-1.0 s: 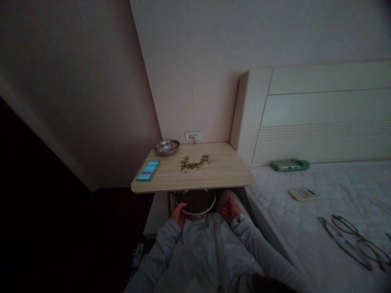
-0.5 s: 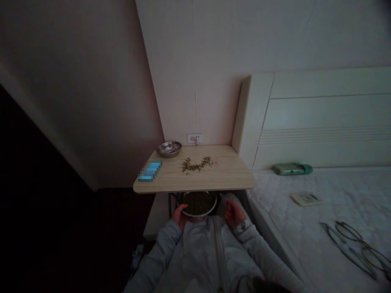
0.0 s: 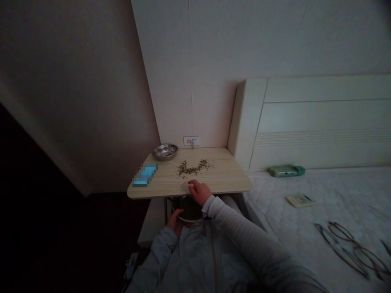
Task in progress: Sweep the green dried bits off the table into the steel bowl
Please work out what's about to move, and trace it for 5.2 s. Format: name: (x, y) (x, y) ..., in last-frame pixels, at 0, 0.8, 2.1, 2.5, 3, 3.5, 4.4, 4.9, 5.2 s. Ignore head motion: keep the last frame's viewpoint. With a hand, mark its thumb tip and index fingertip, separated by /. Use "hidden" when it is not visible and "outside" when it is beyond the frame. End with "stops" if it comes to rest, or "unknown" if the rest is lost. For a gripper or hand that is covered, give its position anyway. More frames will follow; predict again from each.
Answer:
small white scraper card: (192, 182) (210, 174) (216, 176) (213, 170) (213, 167) (214, 165) (213, 164) (192, 167) (189, 170)
right hand: (190, 187)/(189, 184) (212, 175)/(212, 172) (222, 181)/(218, 177) (219, 175)/(217, 173) (219, 172)/(216, 169) (222, 168)/(220, 166) (218, 165)/(216, 165) (199, 170)/(194, 167) (195, 174)/(190, 171)

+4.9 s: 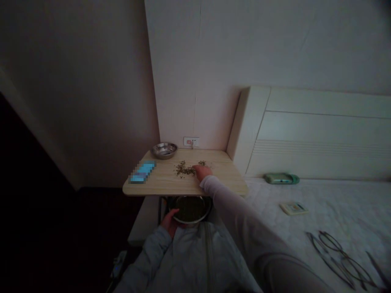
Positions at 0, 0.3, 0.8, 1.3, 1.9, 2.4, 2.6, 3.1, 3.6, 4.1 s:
small white scraper card: (190, 168) (187, 171) (188, 180) (191, 175) (189, 181) (184, 182) (182, 187) (188, 180) (187, 184) (199, 178)
right hand: (197, 171)/(192, 167) (193, 175)/(189, 172) (196, 184)/(190, 180) (198, 180)/(193, 176) (197, 188)/(191, 183) (190, 188)/(184, 183) (187, 193)/(180, 189) (195, 185)/(189, 182) (195, 190)/(189, 186) (205, 177)/(202, 173)

